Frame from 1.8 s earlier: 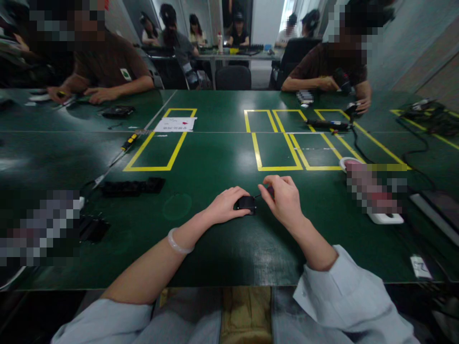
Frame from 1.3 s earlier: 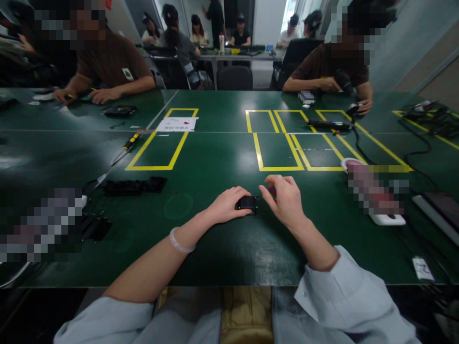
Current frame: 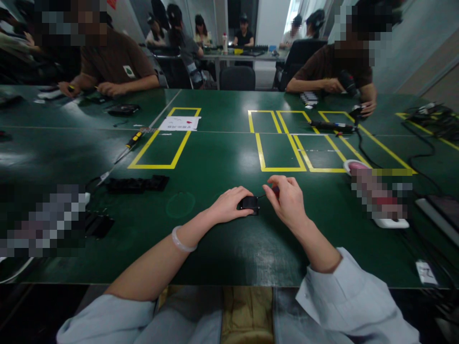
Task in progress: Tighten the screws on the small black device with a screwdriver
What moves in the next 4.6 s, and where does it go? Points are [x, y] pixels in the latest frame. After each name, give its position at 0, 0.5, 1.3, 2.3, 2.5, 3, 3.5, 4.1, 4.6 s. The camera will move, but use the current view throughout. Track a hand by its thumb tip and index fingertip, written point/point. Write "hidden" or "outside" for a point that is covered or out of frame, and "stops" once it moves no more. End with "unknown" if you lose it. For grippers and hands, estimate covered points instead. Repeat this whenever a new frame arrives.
left hand: [254, 212]/[254, 200] [254, 212]/[253, 200] [254, 212]/[253, 200] [254, 213]/[258, 195] [254, 214]/[258, 193] [245, 192]/[250, 175] [248, 194]/[244, 169] [249, 195]/[250, 173] [248, 195]/[250, 174]

